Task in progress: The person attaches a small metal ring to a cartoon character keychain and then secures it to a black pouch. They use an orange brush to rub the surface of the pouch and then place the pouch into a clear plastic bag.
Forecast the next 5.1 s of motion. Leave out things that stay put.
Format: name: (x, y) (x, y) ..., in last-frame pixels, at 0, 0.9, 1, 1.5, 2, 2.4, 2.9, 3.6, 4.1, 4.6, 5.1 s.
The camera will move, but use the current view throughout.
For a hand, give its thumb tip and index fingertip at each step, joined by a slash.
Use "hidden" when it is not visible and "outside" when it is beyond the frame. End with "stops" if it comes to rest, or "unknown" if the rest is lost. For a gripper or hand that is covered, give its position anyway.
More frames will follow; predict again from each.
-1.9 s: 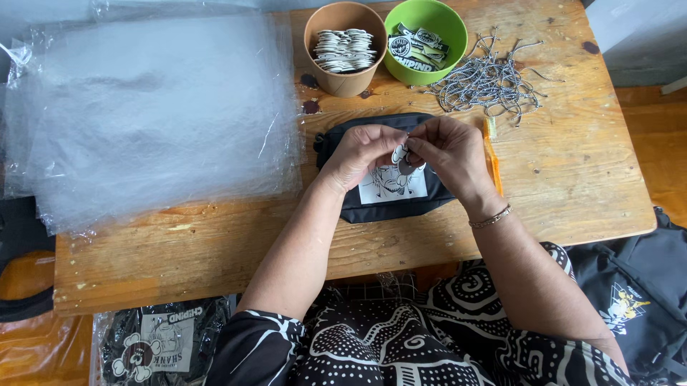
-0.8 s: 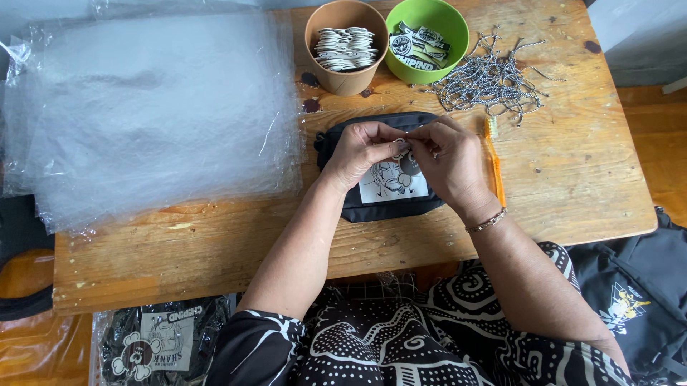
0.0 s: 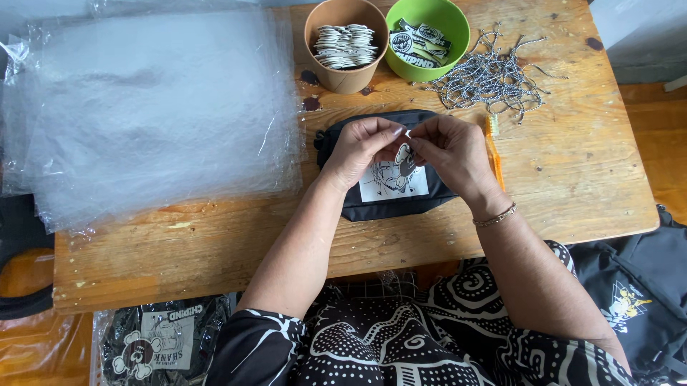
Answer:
skull-and-crossbones keychain charm: (405, 161) (404, 164) (404, 164) (403, 165) (403, 164) (400, 162) (394, 165) (400, 164) (410, 178) (415, 179) (417, 183)
small metal ball chain: (407, 133) (405, 133) (406, 133) (402, 136) (403, 137) (398, 132) (397, 125) (400, 126) (424, 143) (425, 132) (429, 133)
left hand: (403, 130)/(406, 130) (411, 141)/(412, 142) (410, 140)/(411, 142) (397, 129)/(402, 136) (405, 139)/(406, 145) (392, 121)/(393, 127) (395, 136)/(397, 124) (397, 140)/(399, 118) (416, 147)/(416, 143) (425, 139)/(422, 140) (412, 134)/(419, 132)
right hand: (409, 142)/(411, 136) (410, 143)/(410, 136) (409, 142)/(409, 135) (409, 143)/(409, 136) (410, 142)/(410, 136) (405, 143)/(406, 134) (399, 154)/(399, 137) (413, 143)/(415, 138) (428, 148)/(429, 148) (433, 143)/(432, 141) (426, 137)/(425, 143)

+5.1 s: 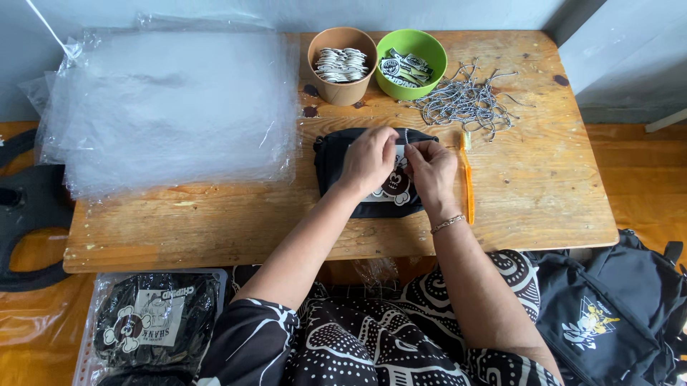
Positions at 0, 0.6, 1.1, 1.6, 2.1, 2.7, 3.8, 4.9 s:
black pouch with cartoon print: (377, 173) (369, 179) (363, 176) stops
left hand: (391, 137)/(398, 137) (396, 156)/(379, 138) (405, 134)/(409, 137) (412, 133)/(408, 141) (413, 139)/(407, 139) (413, 142)/(413, 142) (405, 139)/(407, 138) (418, 139)/(412, 147)
right hand: (405, 144)/(404, 150) (410, 157)/(410, 158) stops

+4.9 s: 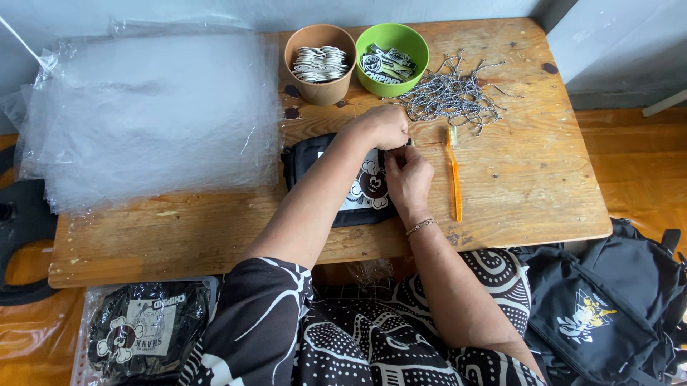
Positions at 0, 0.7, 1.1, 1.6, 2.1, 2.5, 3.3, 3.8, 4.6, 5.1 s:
left hand: (402, 136)/(397, 145) (388, 142)/(400, 148) (386, 143)/(398, 152) (409, 134)/(404, 134) (402, 141)/(401, 131) (404, 144)/(404, 134) (404, 135)/(399, 128) (400, 131)/(394, 125) (393, 133)/(388, 127) (365, 124)/(363, 116)

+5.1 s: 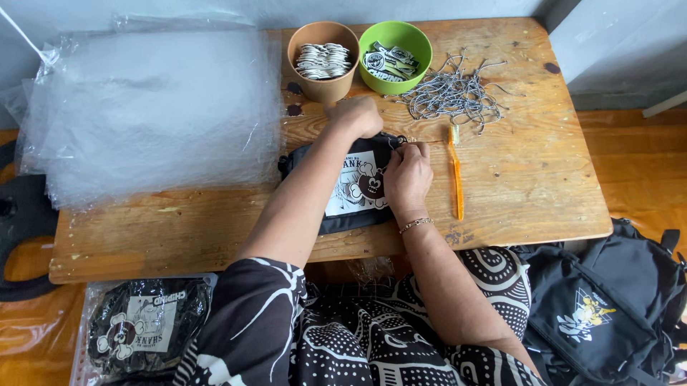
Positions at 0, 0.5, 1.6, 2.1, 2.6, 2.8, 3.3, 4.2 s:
skull-and-crossbones keychain charm: (371, 186) (379, 165) stops
small metal ball chain: (391, 144) (391, 125) (390, 128) (390, 129) hidden hidden hidden (387, 130)
left hand: (367, 121)/(365, 114) (384, 122)/(381, 124) (385, 124)/(388, 122) (383, 128)/(388, 124) (384, 128)/(389, 125) (384, 130)/(389, 126) (386, 133)/(390, 127) (383, 129)/(384, 131)
right hand: (394, 153)/(399, 156) (393, 130)/(395, 134) (391, 133)/(391, 137) (393, 133)/(394, 134) stops

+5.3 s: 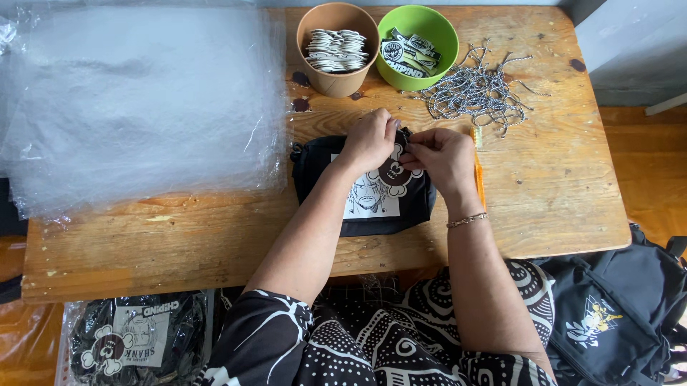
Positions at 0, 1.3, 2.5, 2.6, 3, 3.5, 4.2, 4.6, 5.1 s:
left hand: (395, 120)/(389, 127) (405, 128)/(401, 131) (402, 122)/(404, 129) (403, 123)/(404, 129) (408, 131)/(407, 133) (412, 123)/(412, 124) (409, 130)/(420, 131) (412, 132)/(419, 131) (406, 132)/(409, 120)
right hand: (411, 147)/(410, 141) (416, 143)/(418, 131) (417, 134)/(412, 132) (421, 131)/(415, 130) (414, 129)/(411, 136) (411, 130)/(407, 140) (408, 141)/(409, 140) (419, 136)/(416, 135) (409, 138)/(411, 137)

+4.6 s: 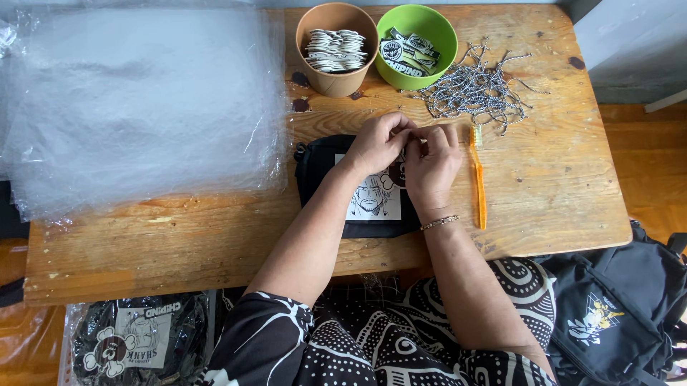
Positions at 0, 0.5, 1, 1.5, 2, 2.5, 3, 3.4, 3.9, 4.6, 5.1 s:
skull-and-crossbones keychain charm: (399, 173) (401, 168) (405, 164) (405, 164) (404, 165) (409, 164) (410, 165) (409, 164) (413, 163) (414, 164) (404, 169)
left hand: (411, 131)/(418, 129) (405, 131)/(408, 119) (400, 129)/(405, 124) (404, 132)/(409, 126) (414, 139)/(413, 133) (406, 136)/(415, 133) (408, 135)/(413, 132) (408, 138)/(411, 134) (404, 132)/(404, 136) (412, 136)/(418, 131) (409, 130)/(416, 137)
right hand: (419, 135)/(416, 134) (408, 136)/(411, 136) (404, 137)/(404, 132) (401, 137)/(407, 137) (402, 138)/(404, 138) (414, 133)/(409, 135) (415, 137)/(415, 133) (414, 139)/(415, 135) (416, 138)/(415, 132) stops

